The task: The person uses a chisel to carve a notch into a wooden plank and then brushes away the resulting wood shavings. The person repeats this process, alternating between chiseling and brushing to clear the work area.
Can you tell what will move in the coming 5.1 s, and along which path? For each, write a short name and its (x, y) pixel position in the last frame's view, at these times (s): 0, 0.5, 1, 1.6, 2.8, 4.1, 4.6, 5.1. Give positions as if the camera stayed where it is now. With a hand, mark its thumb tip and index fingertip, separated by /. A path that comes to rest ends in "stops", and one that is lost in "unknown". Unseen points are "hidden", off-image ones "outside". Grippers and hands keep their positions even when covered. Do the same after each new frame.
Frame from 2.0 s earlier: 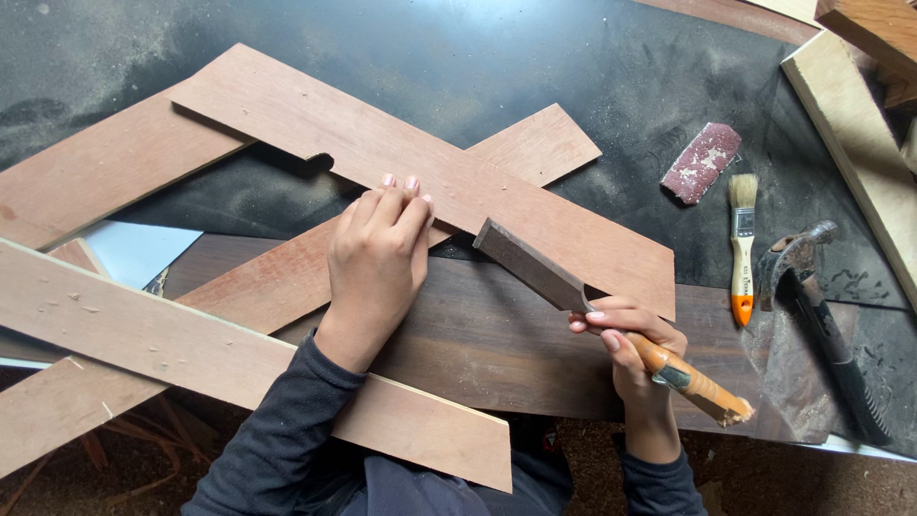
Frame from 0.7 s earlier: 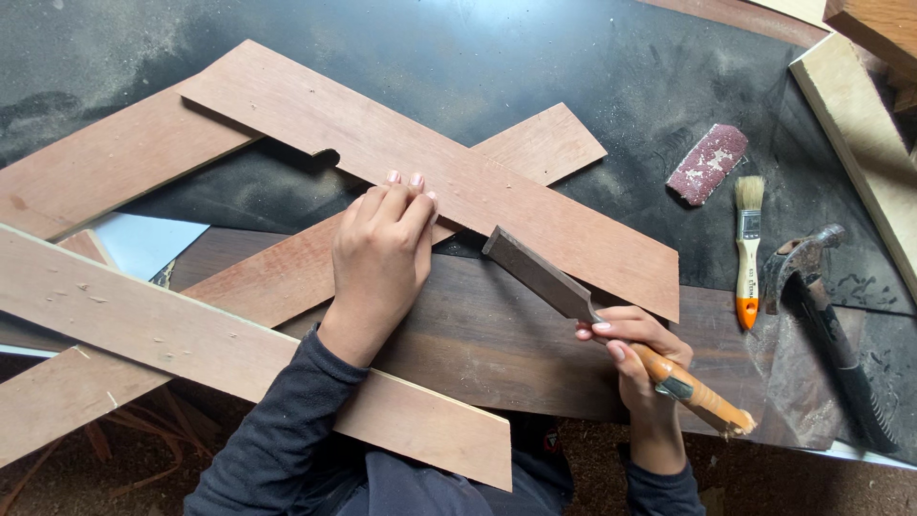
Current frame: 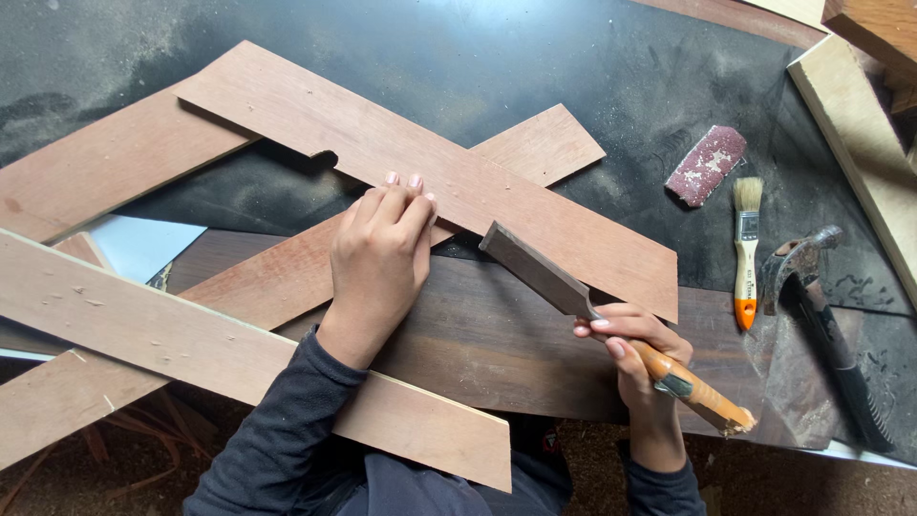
wood chisel with orange wooden handle: (600, 321) (595, 318) (597, 327) (590, 328) (583, 319) (563, 297) (571, 293) (553, 280)
left hand: (429, 210)/(426, 192) (430, 210)/(429, 198) (430, 212)/(431, 193) (431, 211)/(430, 195) (435, 226)/(434, 196) (403, 243)/(409, 188) stops
right hand: (608, 336)/(598, 320) (615, 337)/(600, 326) (609, 339)/(595, 327) (601, 338)/(586, 327) (602, 332)/(583, 322) (578, 314)/(564, 300) (584, 302)/(570, 291) (569, 297)/(557, 284)

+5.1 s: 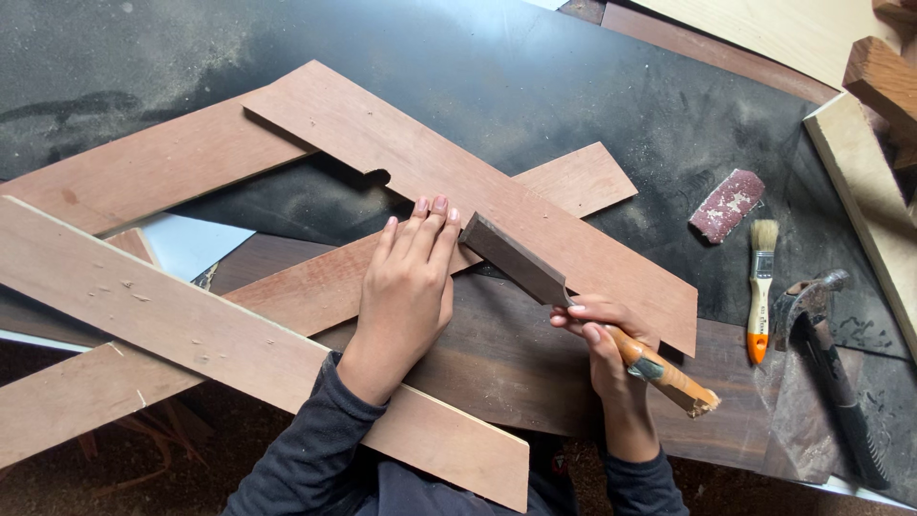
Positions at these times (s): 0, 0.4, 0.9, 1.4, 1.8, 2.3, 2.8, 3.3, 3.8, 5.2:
wood chisel with orange wooden handle: (576, 308) (585, 318) (591, 326) (588, 325) (582, 319) (575, 309) (582, 316) (572, 307) (555, 304) (616, 361)
left hand: (439, 263)/(451, 211) (441, 263)/(453, 212) (441, 262)/(453, 209) (438, 261)/(451, 210) (439, 262)/(450, 209) (439, 264)/(452, 210) (438, 264)/(450, 208) (439, 260)/(450, 206) (436, 262)/(448, 205) (475, 305)/(478, 240)
right hand: (592, 326)/(580, 312) (598, 337)/(588, 323) (598, 343)/(586, 328) (597, 339)/(586, 325) (594, 337)/(584, 321) (591, 336)/(581, 321) (589, 330)/(580, 314) (585, 325)/(577, 309) (566, 324)/(558, 310) (633, 375)/(615, 357)

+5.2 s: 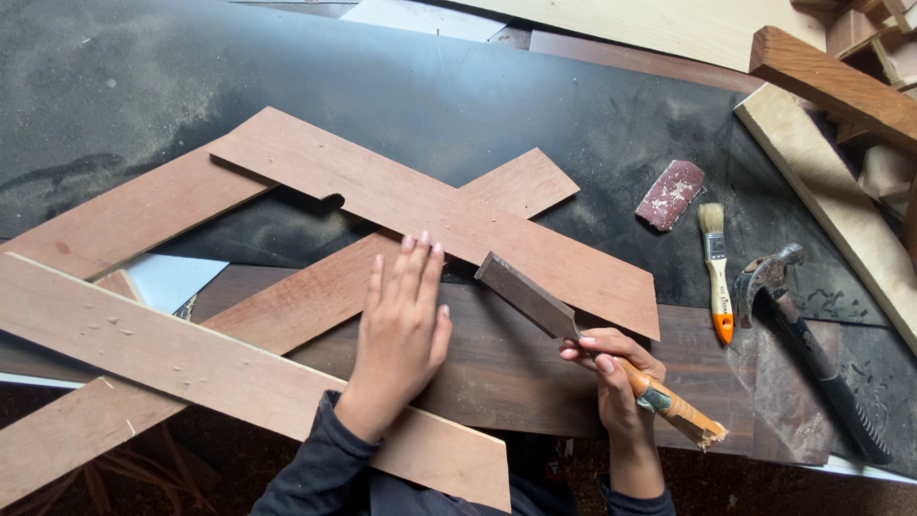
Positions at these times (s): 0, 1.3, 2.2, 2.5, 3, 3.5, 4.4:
wood chisel with orange wooden handle: (585, 343) (569, 332) (563, 327) (561, 330) (562, 344) (552, 353) (543, 349)
right hand: (601, 353)/(585, 340) (584, 334)/(568, 325) (586, 334)/(571, 325) (584, 338)/(569, 328) (579, 347)/(566, 340) (568, 359)/(556, 351) (555, 356)/(542, 348)

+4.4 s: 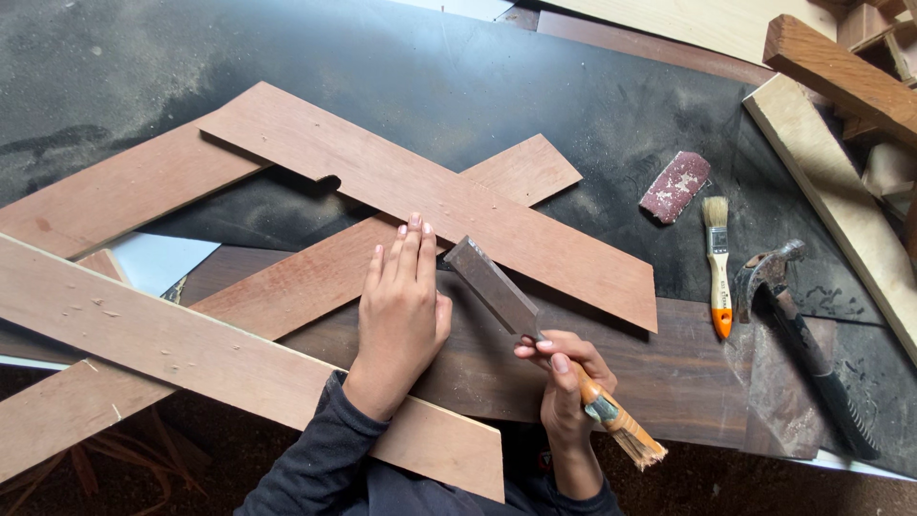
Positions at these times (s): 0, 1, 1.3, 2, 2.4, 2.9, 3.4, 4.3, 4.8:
wood chisel with orange wooden handle: (546, 345) (548, 341) (546, 340) (560, 338) (550, 331) (550, 327) (543, 325) (558, 340) (549, 331)
right hand: (558, 353)/(545, 345) (562, 346)/(548, 337) (562, 344)/(549, 338) (573, 349)/(557, 342) (563, 340)/(547, 331) (567, 335)/(552, 329) (560, 335)/(543, 326) (572, 346)/(554, 338) (571, 344)/(553, 336)

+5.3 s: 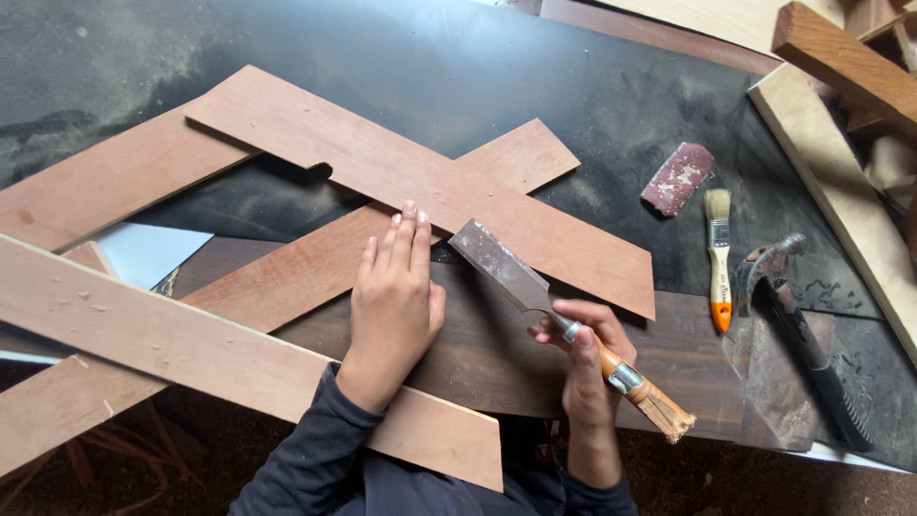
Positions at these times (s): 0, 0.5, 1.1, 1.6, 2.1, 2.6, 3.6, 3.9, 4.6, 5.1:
wood chisel with orange wooden handle: (560, 320) (580, 313) (560, 307) (642, 317) (602, 315) (636, 352) (735, 353) (733, 348) (709, 313) (709, 313)
small paintbrush with orange-tipped handle: (719, 258) (719, 258) (719, 258) (719, 258) (719, 258) (719, 258) (726, 260) (719, 268) (665, 265) (568, 242)
left hand: (423, 282)/(419, 215) (428, 277)/(422, 213) (423, 274)/(423, 213) (430, 274)/(428, 255) (543, 337)/(557, 289) (604, 370)/(620, 310) (723, 376)/(707, 309) (728, 375)/(701, 306) (601, 354)/(594, 298) (529, 342)/(514, 285)
right hand: (580, 328)/(563, 307) (642, 347)/(611, 324) (621, 336)/(592, 315) (713, 354)/(673, 329) (613, 380)/(611, 328) (616, 409)/(641, 370) (727, 297)/(757, 276) (729, 287)/(751, 291) (706, 301)/(705, 276) (590, 242)/(579, 230)

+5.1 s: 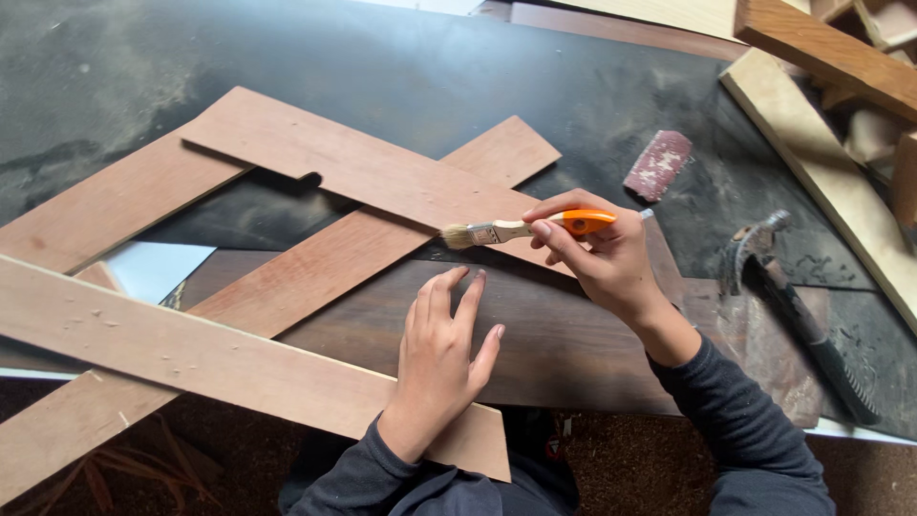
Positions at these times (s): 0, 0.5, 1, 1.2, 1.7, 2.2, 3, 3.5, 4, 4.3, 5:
small paintbrush with orange-tipped handle: (524, 228) (496, 198) (512, 205) (520, 187) (514, 179) (505, 201) (475, 211) (449, 250) (433, 248) (431, 252) (455, 267)
left hand: (497, 330)/(477, 275) (469, 325)/(432, 263) (467, 320)/(430, 270) (468, 321)/(433, 272) (469, 318)/(431, 269) (471, 324)/(433, 271) (473, 324)/(438, 269) (461, 335)/(414, 276) (456, 333)/(406, 280) (464, 332)/(414, 273) (466, 333)/(414, 276)
right hand: (541, 225)/(530, 214) (496, 200)/(498, 188) (513, 192)/(511, 189) (518, 172)/(523, 172) (523, 169)/(521, 173) (514, 191)/(515, 191) (480, 221)/(482, 206) (441, 266)/(453, 256) (442, 274)/(445, 257) (437, 275)/(439, 260) (450, 272)/(453, 263)

